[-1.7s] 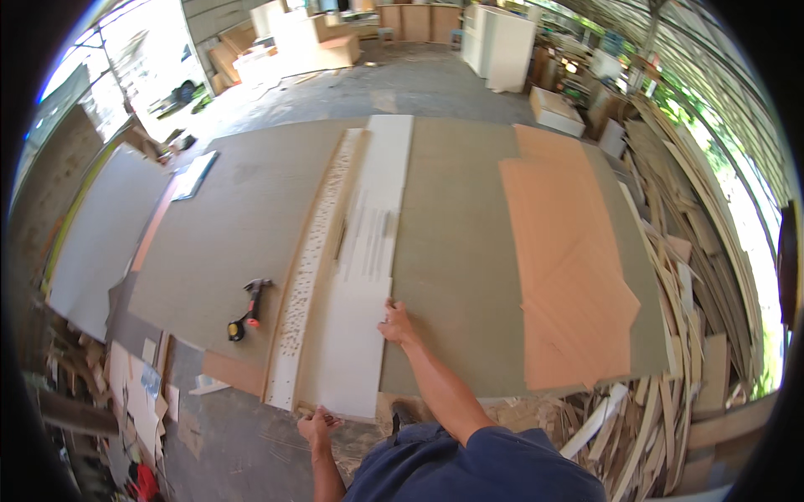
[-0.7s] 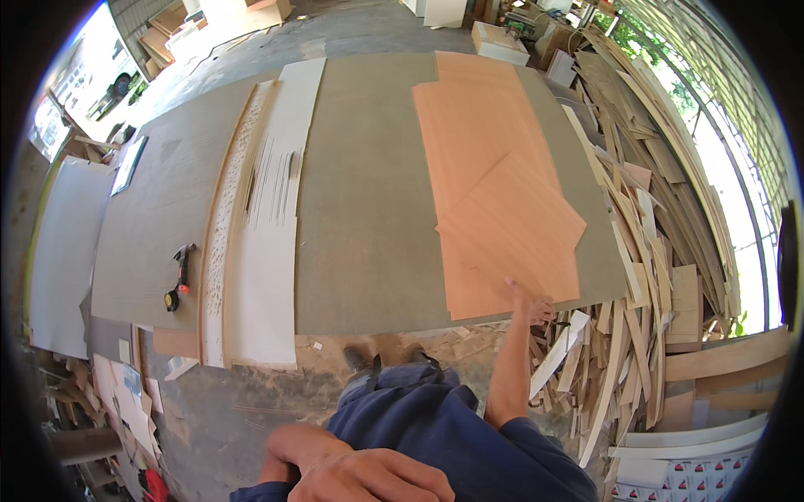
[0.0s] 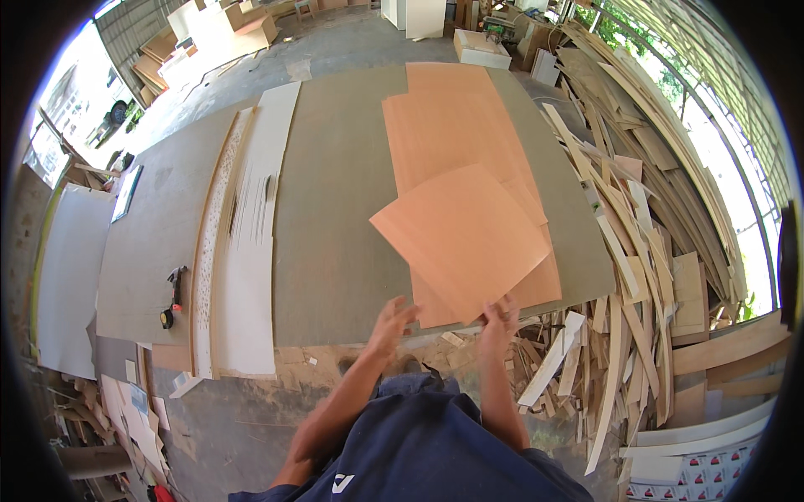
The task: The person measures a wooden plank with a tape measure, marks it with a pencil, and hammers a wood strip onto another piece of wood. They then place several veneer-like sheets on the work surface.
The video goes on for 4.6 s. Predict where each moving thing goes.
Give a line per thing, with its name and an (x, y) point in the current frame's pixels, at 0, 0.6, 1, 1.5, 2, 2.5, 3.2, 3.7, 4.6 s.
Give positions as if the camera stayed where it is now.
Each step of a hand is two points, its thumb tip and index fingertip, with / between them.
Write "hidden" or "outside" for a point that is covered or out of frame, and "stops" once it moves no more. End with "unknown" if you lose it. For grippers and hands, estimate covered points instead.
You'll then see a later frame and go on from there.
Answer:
orange veneer sheet: (461, 241) (395, 246) (278, 243) (266, 314) (266, 303) (259, 295) (260, 271) (259, 258) (265, 234)
left hand: (413, 306)/(410, 302) (358, 312)/(358, 285) (164, 305)/(159, 289) (206, 265)/(196, 256) (262, 341)/(260, 301) unknown
right hand: (487, 301)/(502, 292) (483, 262)/(496, 238) (431, 234)/(433, 200) (334, 314)/(332, 315) (331, 311)/(339, 306) (343, 330)/(354, 320) (331, 315)/(342, 300) (323, 318)/(334, 286) (317, 284)/(329, 260)

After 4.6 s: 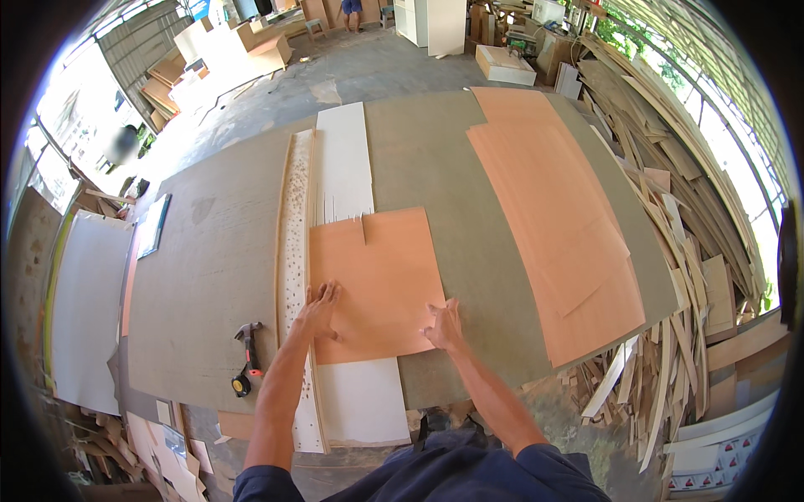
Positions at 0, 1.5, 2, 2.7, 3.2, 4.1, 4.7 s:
orange veneer sheet: (374, 286) (370, 215) (369, 202) (459, 227) (452, 226) (452, 225) (596, 309)
narrow orange veneer piece: hidden hidden hidden (340, 184) (336, 182) (304, 161) (465, 272)
left hand: (336, 344)/(335, 287) (336, 284)/(338, 241) (334, 266)/(336, 224) (335, 234)/(338, 195) (353, 185)/(333, 175) (294, 155)/(292, 143) (496, 264)/(494, 243)
right hand: (422, 332)/(432, 306) (408, 254)/(417, 232) (405, 234)/(414, 214) (472, 276)/(483, 259) (465, 276)/(478, 257) (468, 267)/(481, 247) (601, 367)/(605, 351)

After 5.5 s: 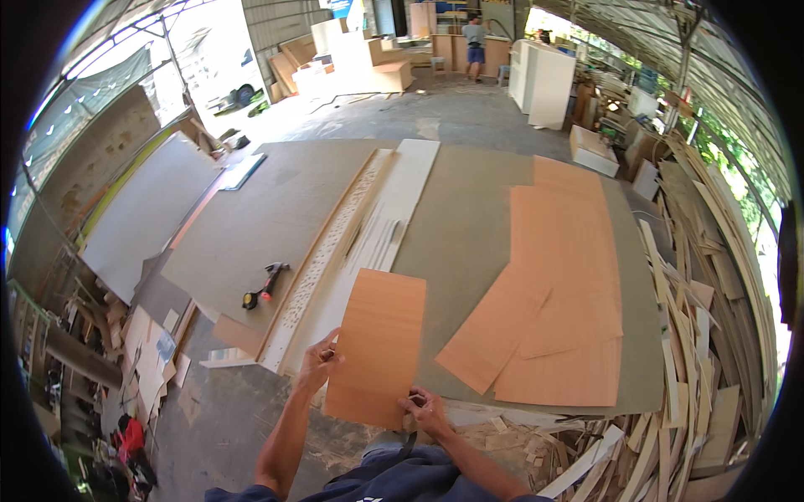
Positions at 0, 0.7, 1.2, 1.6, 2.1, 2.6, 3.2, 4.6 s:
orange veneer sheet: (376, 348) (343, 329) (352, 312) (352, 298) (359, 288) (365, 270) (373, 246) (383, 224)
left hand: (343, 358)/(338, 328) (331, 347)/(342, 315) (331, 346)/(358, 298) (335, 332)/(359, 284) (337, 318)/(363, 271) (341, 299)/(369, 253) (349, 268)/(376, 227) (353, 267)/(374, 233)
right hand: (401, 400)/(401, 392) (347, 372)/(358, 354) (358, 352)/(376, 335) (356, 362)/(358, 354) (400, 347)/(405, 337) (413, 347)/(421, 336) (410, 349)/(417, 338) (406, 352)/(417, 340)

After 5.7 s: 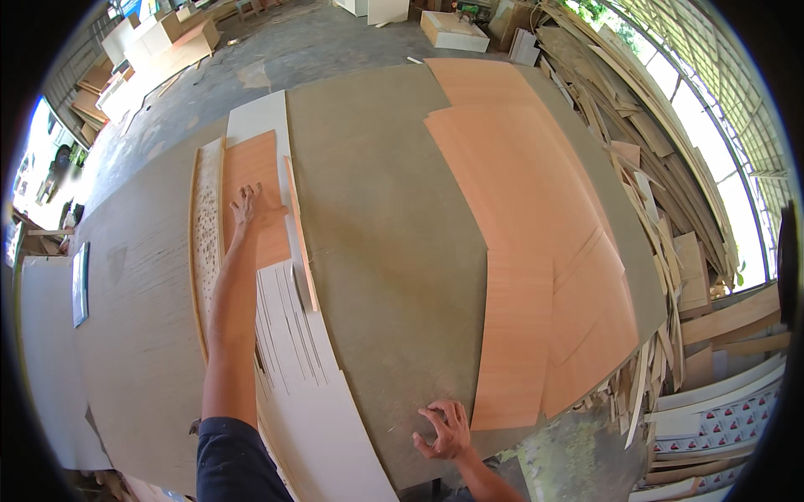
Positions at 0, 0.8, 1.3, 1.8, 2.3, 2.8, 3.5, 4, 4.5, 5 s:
orange veneer sheet: (255, 201) (267, 197) (245, 190) (235, 175) (480, 331) (474, 336) (500, 303) (538, 310) (544, 317) (502, 318)
left hand: (283, 214)/(257, 183) (289, 209)/(256, 185) (271, 191)/(263, 157) (221, 176)/(225, 140) (486, 344)/(496, 310) (482, 362)/(421, 349) (480, 312)/(473, 313) (529, 316)/(500, 295) (538, 325)/(507, 320) (493, 336)/(466, 337)
right hand: (419, 432)/(424, 412) (420, 430)/(427, 411) (417, 430)/(423, 411) (412, 431)/(418, 409) (481, 434)/(482, 426) (548, 292)/(562, 296) (549, 302)/(566, 276) (624, 327)/(629, 338) (618, 318)/(612, 333) (565, 309)/(583, 298)

